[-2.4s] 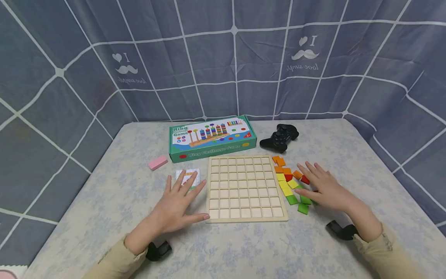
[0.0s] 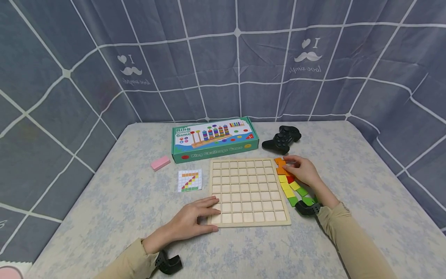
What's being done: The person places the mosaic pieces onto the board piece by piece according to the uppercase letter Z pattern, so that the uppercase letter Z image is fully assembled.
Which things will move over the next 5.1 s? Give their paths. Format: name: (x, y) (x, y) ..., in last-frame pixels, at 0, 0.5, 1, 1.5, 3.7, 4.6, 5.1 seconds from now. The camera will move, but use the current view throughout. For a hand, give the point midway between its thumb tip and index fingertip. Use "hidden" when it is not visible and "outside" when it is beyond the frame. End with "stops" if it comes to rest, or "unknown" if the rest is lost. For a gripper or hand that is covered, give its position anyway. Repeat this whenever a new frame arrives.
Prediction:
orange square tile: (282, 164) (281, 162) (255, 163) (226, 170) stops
orange square tile: (289, 173) (289, 173) (289, 173) (289, 173) (289, 173) (290, 172) (278, 148)
right hand: (283, 162) (281, 163) (254, 162) (224, 168) (284, 167) (284, 170) (274, 150)

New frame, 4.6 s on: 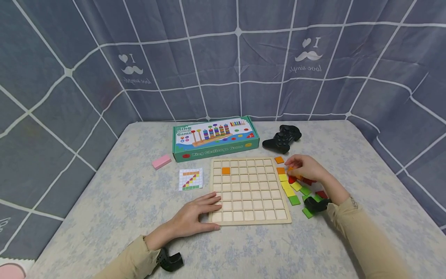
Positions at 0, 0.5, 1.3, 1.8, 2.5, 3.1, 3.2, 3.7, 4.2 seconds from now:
orange square tile: (290, 170) (279, 147) (232, 164) (234, 170) stops
right hand: (285, 169) (274, 149) (231, 159) (231, 166) (244, 161) (280, 164) (285, 164) (298, 165) (298, 170)

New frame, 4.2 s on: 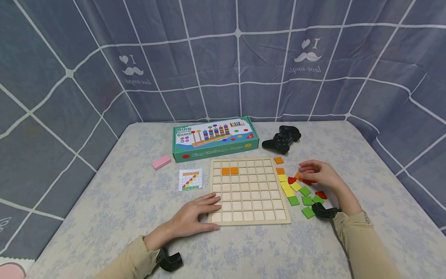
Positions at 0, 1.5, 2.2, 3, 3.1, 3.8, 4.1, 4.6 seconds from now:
orange square tile: (299, 176) (248, 167) (242, 170) stops
right hand: (298, 170) (247, 163) (244, 164) (270, 156) (271, 157) (278, 160) stops

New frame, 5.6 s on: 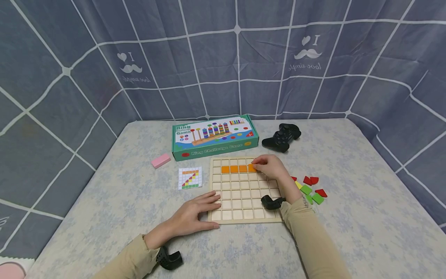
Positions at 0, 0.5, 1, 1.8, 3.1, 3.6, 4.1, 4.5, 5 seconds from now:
orange square tile: (280, 169) (280, 169) (280, 169) (280, 169) (280, 168) (282, 162) (262, 165) stops
right hand: (251, 164) (254, 164) (270, 163) (278, 165) (278, 167) (278, 161) (262, 160) (259, 164) (266, 159)

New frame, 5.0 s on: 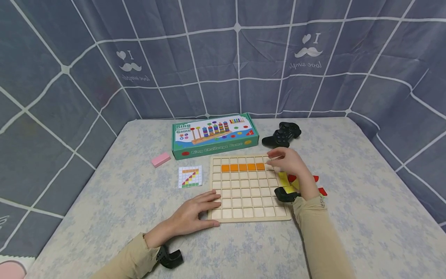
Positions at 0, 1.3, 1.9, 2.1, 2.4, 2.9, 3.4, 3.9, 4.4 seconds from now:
yellow square tile: (282, 175) (282, 175) (282, 175) (283, 175) (284, 174) (269, 169) (263, 173) stops
right hand: (266, 158) (283, 171) (282, 175) (282, 175) (283, 173) (269, 166) (262, 169) (267, 169) (284, 165)

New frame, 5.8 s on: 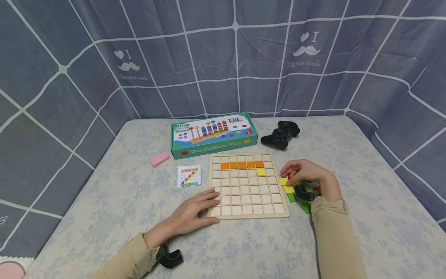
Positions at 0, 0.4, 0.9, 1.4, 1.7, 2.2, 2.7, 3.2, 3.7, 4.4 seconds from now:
yellow square tile: (284, 181) (284, 181) (279, 173) (255, 177) (253, 180) stops
right hand: (282, 180) (282, 182) (278, 175) (254, 174) (252, 178) (260, 171) (280, 166) (286, 170) (286, 174) (286, 175)

